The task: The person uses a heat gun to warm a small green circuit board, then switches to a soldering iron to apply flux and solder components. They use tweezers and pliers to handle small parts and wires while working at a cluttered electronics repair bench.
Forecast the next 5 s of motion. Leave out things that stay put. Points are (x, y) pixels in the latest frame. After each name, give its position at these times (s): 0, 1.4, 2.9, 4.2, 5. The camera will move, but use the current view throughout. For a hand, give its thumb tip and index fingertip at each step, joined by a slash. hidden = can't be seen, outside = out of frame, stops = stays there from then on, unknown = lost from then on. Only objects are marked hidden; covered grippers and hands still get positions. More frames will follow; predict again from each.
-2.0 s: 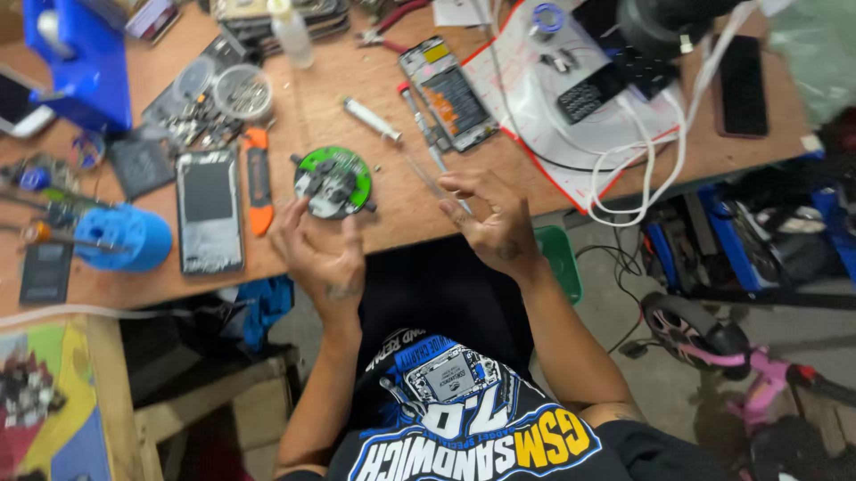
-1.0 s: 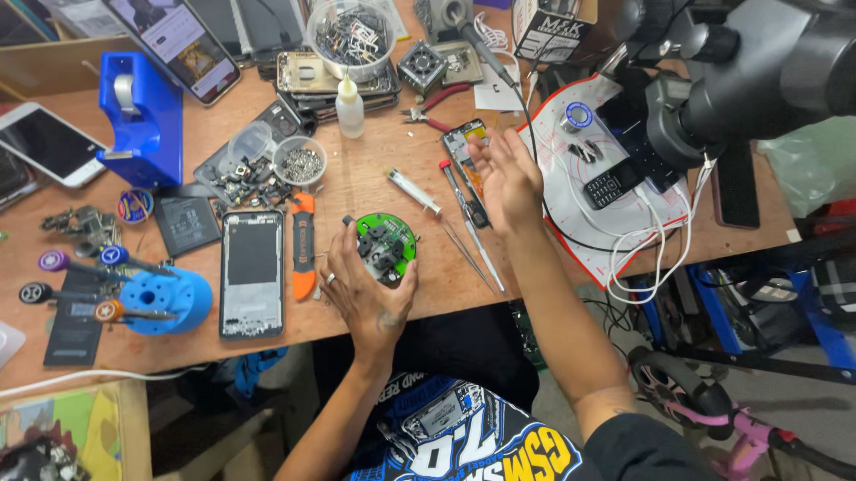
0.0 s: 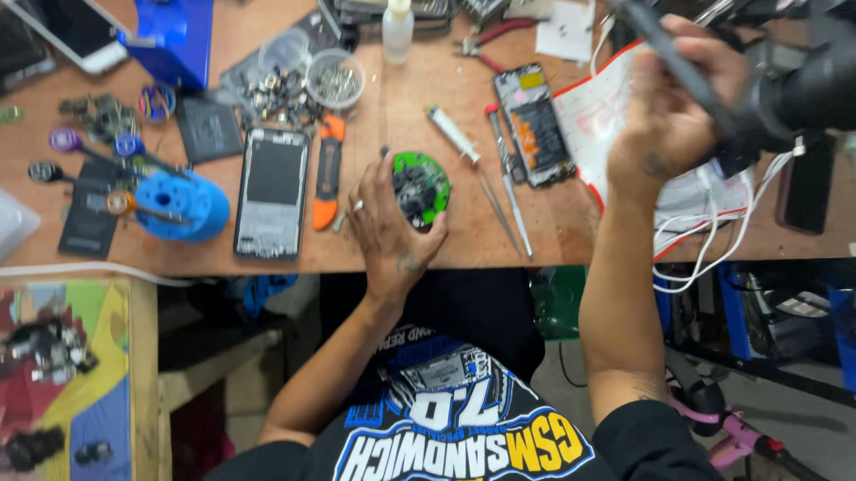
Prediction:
grey soldering iron: (675, 64) (547, 204) (559, 216) stops
round green circuit board holder: (416, 188) (407, 188) (406, 181) stops
right hand: (646, 62)/(680, 56) (524, 191)/(519, 184) (521, 193)/(525, 197) stops

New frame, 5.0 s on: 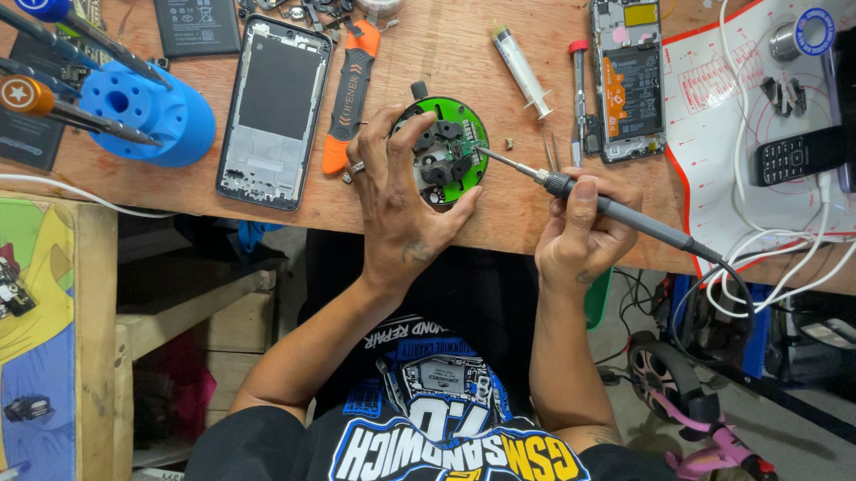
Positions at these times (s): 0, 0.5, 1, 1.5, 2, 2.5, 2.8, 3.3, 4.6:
grey soldering iron: (613, 208) (604, 214) (619, 216) (634, 217) (648, 205) (636, 202) (634, 202) (634, 200) (627, 199)
white flux syringe: (519, 68) (519, 68) (519, 68) (517, 94) (465, 2) (445, 99) (455, 109) (454, 111) (451, 115)
round green circuit board holder: (445, 151) (442, 152) (442, 155) (437, 171) stops
left hand: (478, 195)/(429, 117) (474, 190)/(424, 114) (480, 189)/(425, 103) (493, 98)/(524, 76) (476, 11)/(455, 14) (444, 81)/(423, 36) (461, 88)/(447, 34) (463, 90)/(449, 40) (460, 90)/(449, 47)
right hand: (586, 182)/(588, 188) (583, 187)/(589, 191) (619, 199)/(617, 198) (645, 209)/(643, 194) (665, 198)/(655, 177) (651, 191)/(638, 180) (646, 187)/(635, 179) (645, 183)/(625, 184) (627, 176)/(622, 178)

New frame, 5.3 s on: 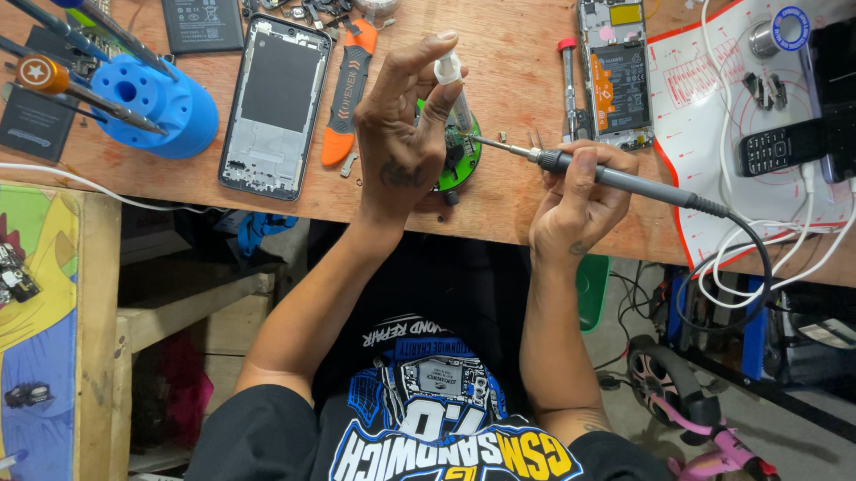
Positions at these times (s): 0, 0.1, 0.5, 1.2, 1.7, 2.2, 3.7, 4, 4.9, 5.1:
grey soldering iron: (605, 175) (604, 176) (610, 181) (605, 184) (594, 190) (592, 190) (580, 205) (580, 204) (579, 206) (571, 214)
white flux syringe: (455, 95) (454, 96) (446, 56) (530, 33) stops
round green circuit board holder: (444, 147) (444, 147) (444, 147) (444, 147) (432, 137) stops
left hand: (460, 84)/(448, 41) (458, 82)/(444, 37) (440, 46)/(421, 4) (456, 90)/(440, 37) (473, 189)/(444, 98) (471, 187)/(438, 97) stops
right hand: (589, 155)/(586, 155) (589, 153)/(587, 154) (604, 158)/(598, 165) (591, 161)/(590, 165) (578, 165)/(584, 168) (576, 164)/(582, 169) (549, 181)/(563, 179) (550, 182)/(563, 180) (549, 183)/(565, 182) (540, 187)/(558, 185)

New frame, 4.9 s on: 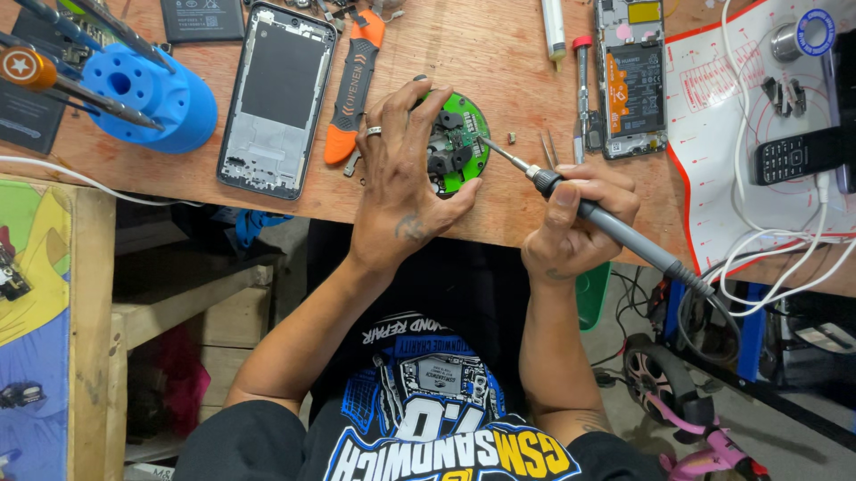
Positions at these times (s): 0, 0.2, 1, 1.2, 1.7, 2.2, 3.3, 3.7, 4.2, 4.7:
right hand: (566, 188)/(581, 186) (556, 192)/(574, 190) (552, 194)/(573, 191) (561, 193)/(580, 191) (557, 194)/(576, 191) (554, 195)/(574, 195) (557, 193)/(575, 192) (557, 193)/(577, 193) (549, 194)/(570, 191) (579, 196)/(594, 195)

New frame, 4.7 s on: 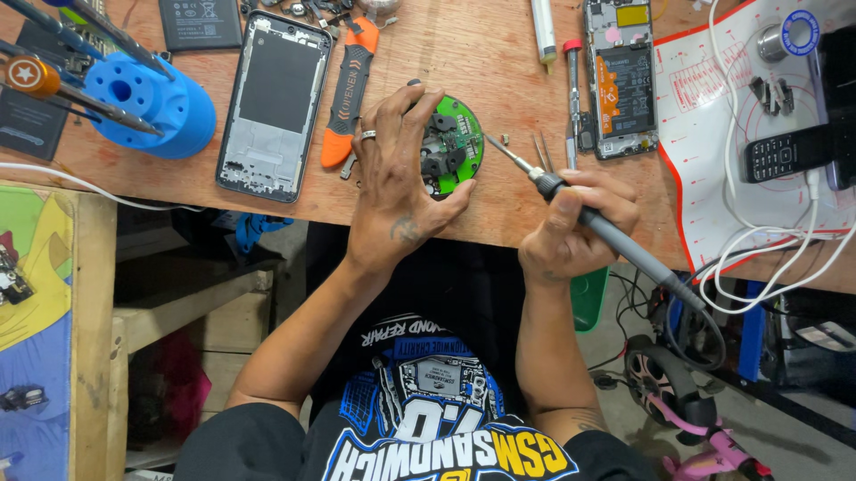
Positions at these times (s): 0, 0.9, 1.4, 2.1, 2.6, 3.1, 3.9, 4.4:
grey soldering iron: (594, 220) (615, 241) (615, 236) (596, 223) (589, 220) (605, 236) (587, 219) (584, 217)
round green circuit board holder: (440, 144) (433, 154) (433, 154) (433, 154) (433, 154) (433, 154) (430, 164) (433, 152)
left hand: (473, 190)/(439, 93) (528, 225)/(497, 231) outside (538, 436)/(538, 421) (533, 213)/(536, 198) (647, 239)/(665, 225) (412, 171)/(397, 139) (480, 204)/(426, 96)
right hand: (569, 194)/(584, 194) (596, 225)/(610, 209) (599, 226)/(617, 210) (580, 214)/(598, 199) (570, 204)/(583, 194) (574, 210)/(586, 196) (570, 200)/(583, 192) (566, 199)/(580, 190)

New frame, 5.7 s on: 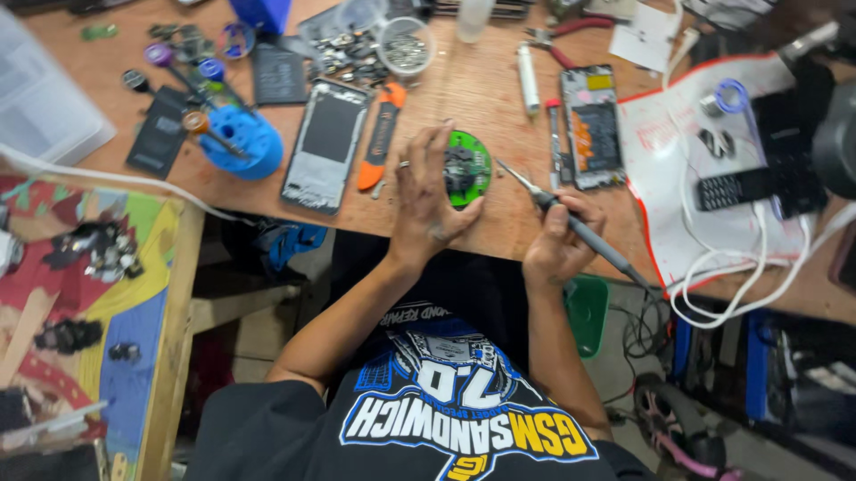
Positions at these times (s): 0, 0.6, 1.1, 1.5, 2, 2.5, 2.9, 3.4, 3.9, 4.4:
grey soldering iron: (575, 224) (592, 221) (585, 213) (588, 215) (585, 215) (585, 218) (582, 219) (577, 216) (586, 220) (592, 222)
left hand: (481, 201)/(449, 122) (483, 204)/(445, 124) (491, 199)/(453, 117) (494, 203)/(455, 119) (491, 204)/(451, 120) (488, 207)/(440, 126) (486, 210)/(438, 127) (478, 208)/(430, 130) (415, 122)/(384, 87) (308, 47)/(242, 19)

